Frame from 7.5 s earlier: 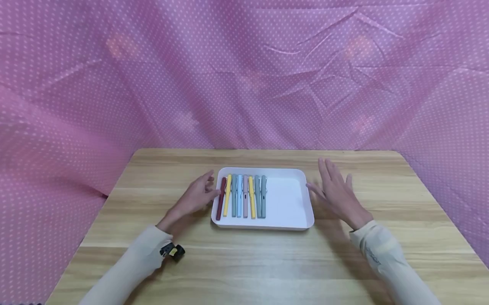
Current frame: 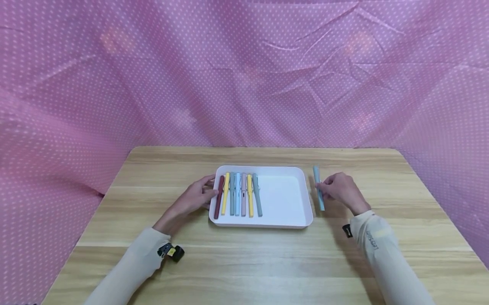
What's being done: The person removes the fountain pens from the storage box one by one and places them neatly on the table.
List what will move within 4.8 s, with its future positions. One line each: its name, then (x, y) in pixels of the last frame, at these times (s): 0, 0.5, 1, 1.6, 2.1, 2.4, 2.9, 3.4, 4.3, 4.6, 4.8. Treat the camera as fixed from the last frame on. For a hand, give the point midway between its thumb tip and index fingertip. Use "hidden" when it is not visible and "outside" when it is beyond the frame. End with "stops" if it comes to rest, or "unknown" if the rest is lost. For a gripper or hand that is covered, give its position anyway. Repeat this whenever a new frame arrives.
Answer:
right hand: (314, 189) (314, 195) (314, 197) (314, 197) (315, 197) (315, 197) (322, 190) (321, 176) (293, 172) (282, 175) (276, 176)

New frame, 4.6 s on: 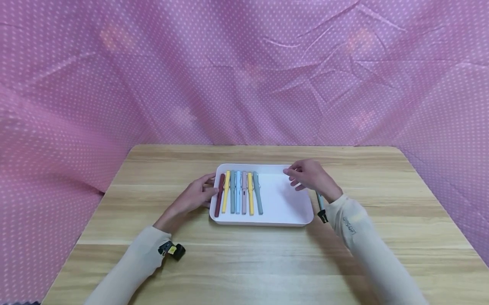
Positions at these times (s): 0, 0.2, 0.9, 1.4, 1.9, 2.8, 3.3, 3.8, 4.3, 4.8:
gray-green fountain pen: (258, 193) (258, 193) (258, 193) (258, 193) (260, 193) (262, 192) (262, 193) (262, 191) (261, 190) (264, 186)
right hand: (283, 173) (276, 174) (257, 182) (256, 186) (255, 189) (256, 189) (255, 190) (255, 188) (256, 188) (258, 184)

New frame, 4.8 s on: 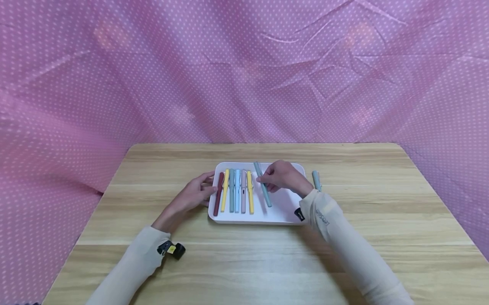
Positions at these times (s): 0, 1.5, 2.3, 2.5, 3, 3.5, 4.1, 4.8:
gray-green fountain pen: (263, 184) (292, 177) (313, 182) (317, 182) (326, 186) (328, 189) (326, 191) (325, 193)
right hand: (257, 182) (287, 173) (307, 178) (312, 179) (320, 182) (321, 187) (320, 191) (320, 192)

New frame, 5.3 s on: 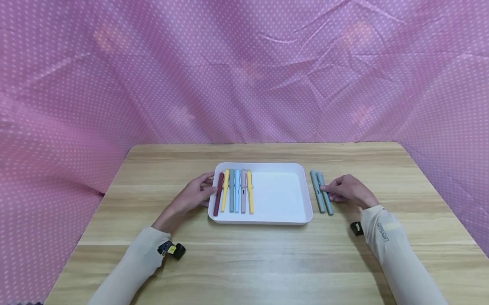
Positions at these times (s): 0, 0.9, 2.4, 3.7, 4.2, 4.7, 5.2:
gray-green fountain pen: (325, 193) (325, 188) (313, 188) stops
right hand: (320, 192) (323, 192) (326, 176) (291, 172) (278, 170) (266, 171) (255, 177)

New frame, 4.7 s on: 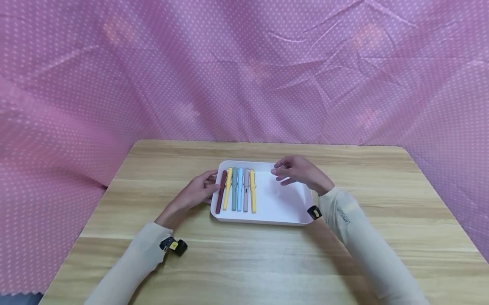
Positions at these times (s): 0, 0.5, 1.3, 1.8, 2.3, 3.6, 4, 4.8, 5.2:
yellow fountain pen: (253, 191) (253, 191) (253, 191) (253, 191) (254, 191) (255, 189) (255, 190) (258, 183) (260, 178)
right hand: (270, 171) (259, 177) (250, 185) (248, 188) (249, 188) (250, 188) (251, 188) (254, 182) (255, 178)

